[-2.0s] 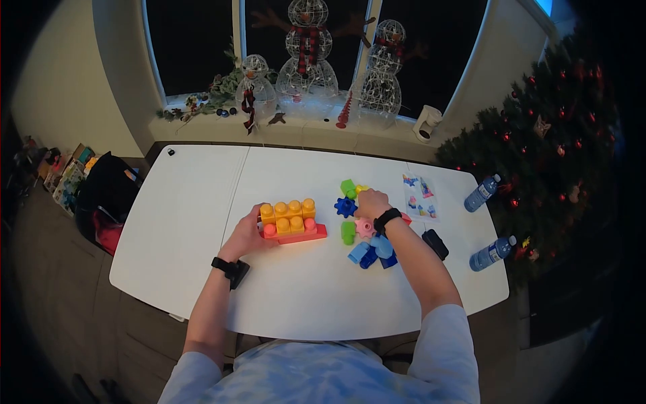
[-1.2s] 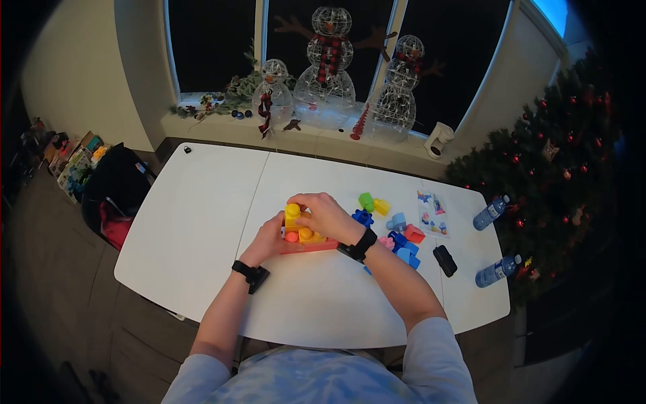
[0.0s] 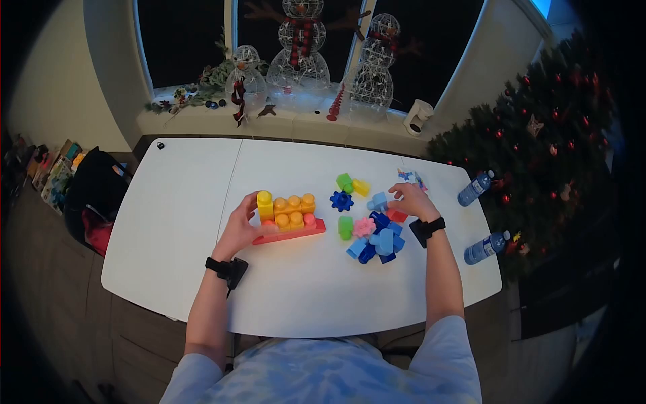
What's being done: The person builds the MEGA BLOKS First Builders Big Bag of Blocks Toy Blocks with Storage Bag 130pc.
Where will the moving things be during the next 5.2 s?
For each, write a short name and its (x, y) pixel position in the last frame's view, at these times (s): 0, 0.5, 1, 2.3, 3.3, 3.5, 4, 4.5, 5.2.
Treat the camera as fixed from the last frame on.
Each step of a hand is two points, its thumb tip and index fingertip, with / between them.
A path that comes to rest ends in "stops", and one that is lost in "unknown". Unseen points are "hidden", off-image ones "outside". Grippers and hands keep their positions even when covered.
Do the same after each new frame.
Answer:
dark blue block: hidden hidden (362, 269) (301, 193) (282, 198) stops
dark blue block: (380, 219) (380, 219) (380, 219) (380, 219) (378, 218) (378, 218) (375, 213) (297, 189) (297, 195)
wide light blue block: (384, 241) (381, 239) (330, 247) stops
left hand: (275, 223)/(263, 195) (269, 213)/(265, 197) (269, 212)/(264, 197) (273, 210)/(270, 198) (277, 211)/(272, 188) stops
right hand: (389, 204)/(392, 191) (381, 253)/(382, 229) (328, 260)/(332, 232) (302, 199)/(297, 176) (362, 206)/(364, 191) (380, 220)/(381, 211) (377, 218)/(379, 207) (299, 197)/(295, 177) (301, 201)/(299, 179)

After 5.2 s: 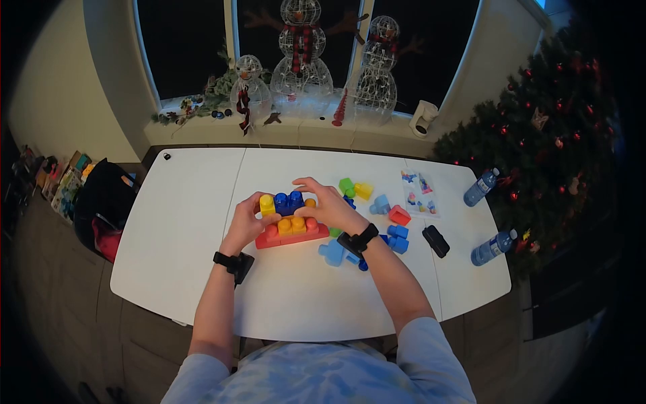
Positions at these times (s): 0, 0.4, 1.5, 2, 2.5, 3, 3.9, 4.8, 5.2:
yellow block: (363, 191) (358, 189) (309, 198) stops
dark blue block: (363, 265) (363, 265) (363, 265) (363, 265) (363, 265) (363, 265) (363, 265) (366, 262) (339, 228)
green block: (335, 232) (335, 232) (335, 232) (336, 225) (329, 178) (264, 195) stops
right hand: (300, 206)/(297, 185) (362, 191)/(361, 184) (308, 208)/(310, 191) (345, 217)/(333, 212) (329, 189)/(329, 164) (268, 201)/(264, 182) (321, 174)/(325, 152) (378, 265)/(366, 251) (342, 242)/(343, 218)

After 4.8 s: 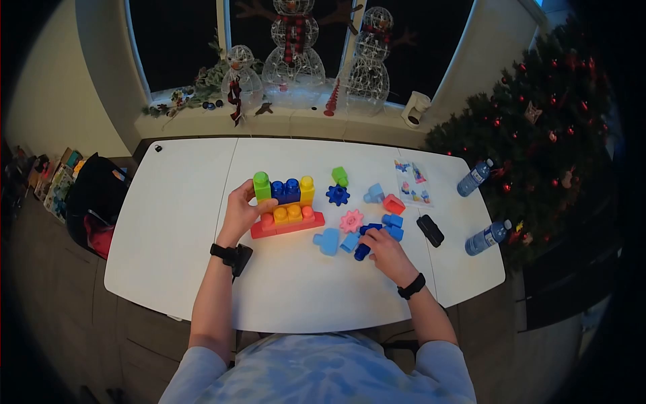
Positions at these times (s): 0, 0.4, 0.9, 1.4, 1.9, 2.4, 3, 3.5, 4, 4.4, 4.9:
dark blue block: (362, 250) (336, 217) (277, 181) stops
dark blue block: (370, 229) (370, 229) (370, 229) (370, 229) (369, 230) (329, 176) (294, 177) stops
green block: (340, 177) (340, 177) (340, 177) (340, 177) (340, 177) (340, 177) (340, 177) (337, 171) (334, 166) (316, 169) (311, 173)
right hand: (373, 254)/(362, 240) (338, 231)/(339, 207) (279, 192)/(281, 172) (283, 190)/(284, 171) (372, 229)/(365, 215) (328, 185)/(325, 160) (296, 185)/(291, 164) (305, 174)/(302, 154) (334, 174)/(342, 162) (317, 180)/(312, 162) (306, 191)/(302, 171)

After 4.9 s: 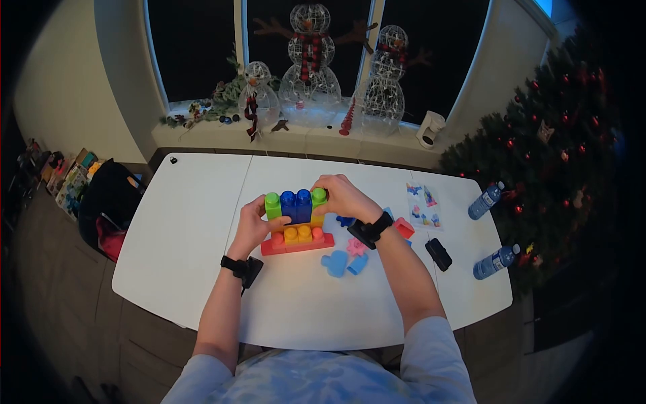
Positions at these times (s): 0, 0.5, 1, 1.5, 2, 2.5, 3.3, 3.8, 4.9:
medium blue block: (402, 245) (402, 245) (384, 257) (381, 273) (343, 231) (290, 193) (290, 193) (289, 192) (294, 203)
medium blue block: (400, 258) (400, 258) (381, 268) (383, 285) (383, 282) (381, 288) (308, 190) (307, 191) (310, 201)
pink gear: (356, 246) (356, 246) (356, 246) (356, 246) (356, 246) (356, 246) (356, 246) (356, 246) (369, 239)
left hand: (288, 217)/(281, 201) (304, 229)/(299, 221) (375, 278)/(373, 261) (373, 281)/(370, 263) (342, 241)/(336, 211) (294, 201)/(291, 179) (294, 206)/(286, 183) (292, 206)/(285, 183) (339, 279)/(340, 255)
right hand: (315, 214)/(313, 194) (405, 229)/(413, 222) (378, 263)/(386, 251) (378, 276)/(380, 263) (377, 287)/(379, 266) (370, 295)/(374, 273) (304, 198)/(299, 171) (303, 200)/(299, 174) (371, 237)/(371, 229)

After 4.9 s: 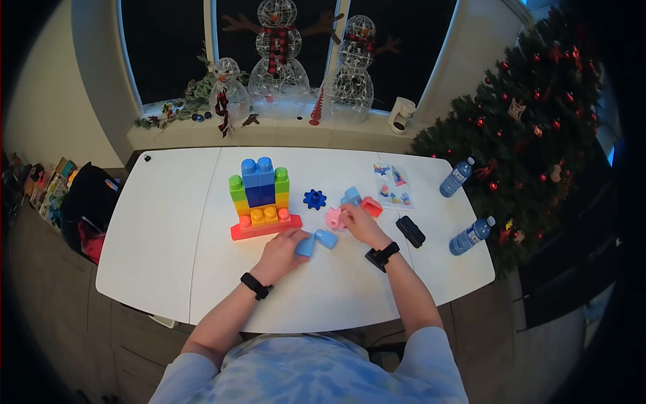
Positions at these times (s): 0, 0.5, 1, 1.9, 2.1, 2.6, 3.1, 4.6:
wide light blue block: (305, 245) (302, 247) (297, 252) (253, 152) (257, 156) (257, 159) stops
small light blue block: (326, 238) (326, 238) (325, 236) (322, 245) (322, 244) (321, 246) (301, 120) (255, 139)
left hand: (308, 258)/(307, 235) (306, 259)/(300, 233) (296, 267)/(301, 236) (260, 159)/(257, 132) (262, 166)/(258, 138) (260, 170)/(255, 148) (261, 172)/(252, 142) (247, 243)/(232, 208)
right hand: (338, 216)/(338, 209) (334, 226)/(336, 218) (328, 240)/(328, 226) (326, 248)/(318, 234) (327, 247)/(318, 233) (327, 249)/(322, 237) (297, 132)/(302, 111) (293, 225)/(301, 221)

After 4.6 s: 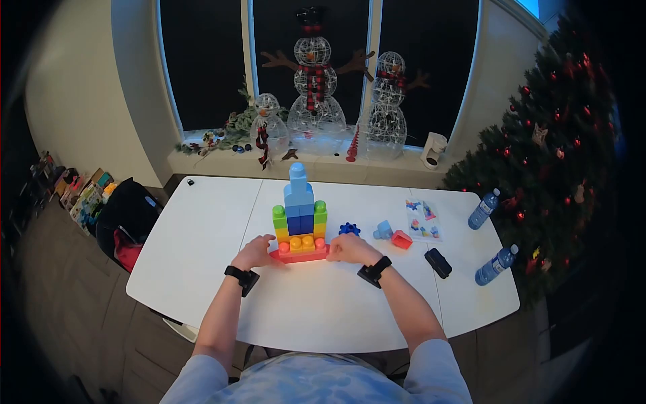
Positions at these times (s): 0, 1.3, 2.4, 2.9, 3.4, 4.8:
red and orange block base: (302, 247) (305, 227) stops
yellow block: (282, 231) (288, 211) stops
yellow block: (320, 227) (323, 206) stops
dark blue block: (295, 229) (300, 209) stops
dark blue block: (307, 228) (312, 207) stops
dark blue block: (294, 221) (299, 200) stops
dark blue block: (307, 220) (311, 199) stops
green block: (280, 216) (286, 196) stops
green block: (320, 212) (323, 191) stops
medium blue block: (293, 211) (298, 190) stops
medium blue block: (307, 209) (311, 188) stops
wide light blue block: (299, 195) (304, 174) stops
small light blue block: (298, 174) (302, 154) stops
light blue block with peg: (383, 230) (380, 224) (337, 233) (319, 248) (323, 253) hidden
dark blue gear: (349, 230) (356, 233) (322, 244) (312, 257) (321, 257) (301, 253)
pink gear: (371, 255) (371, 255) (371, 255) (371, 255) (371, 255) (349, 246)
coral red block with peg: (402, 239) (402, 239) (402, 239) (402, 239) (400, 238) (364, 244)
left hand: (283, 267)/(272, 235) (346, 234)/(353, 223) (321, 251)/(316, 239) (310, 262)/(304, 254) (332, 254)/(326, 239) (344, 248)/(345, 237)
right hand: (328, 253)/(336, 250) (380, 224)/(380, 216) (331, 238)/(340, 219) (324, 252)/(323, 239) (400, 227)/(413, 220) (360, 255)/(367, 229)

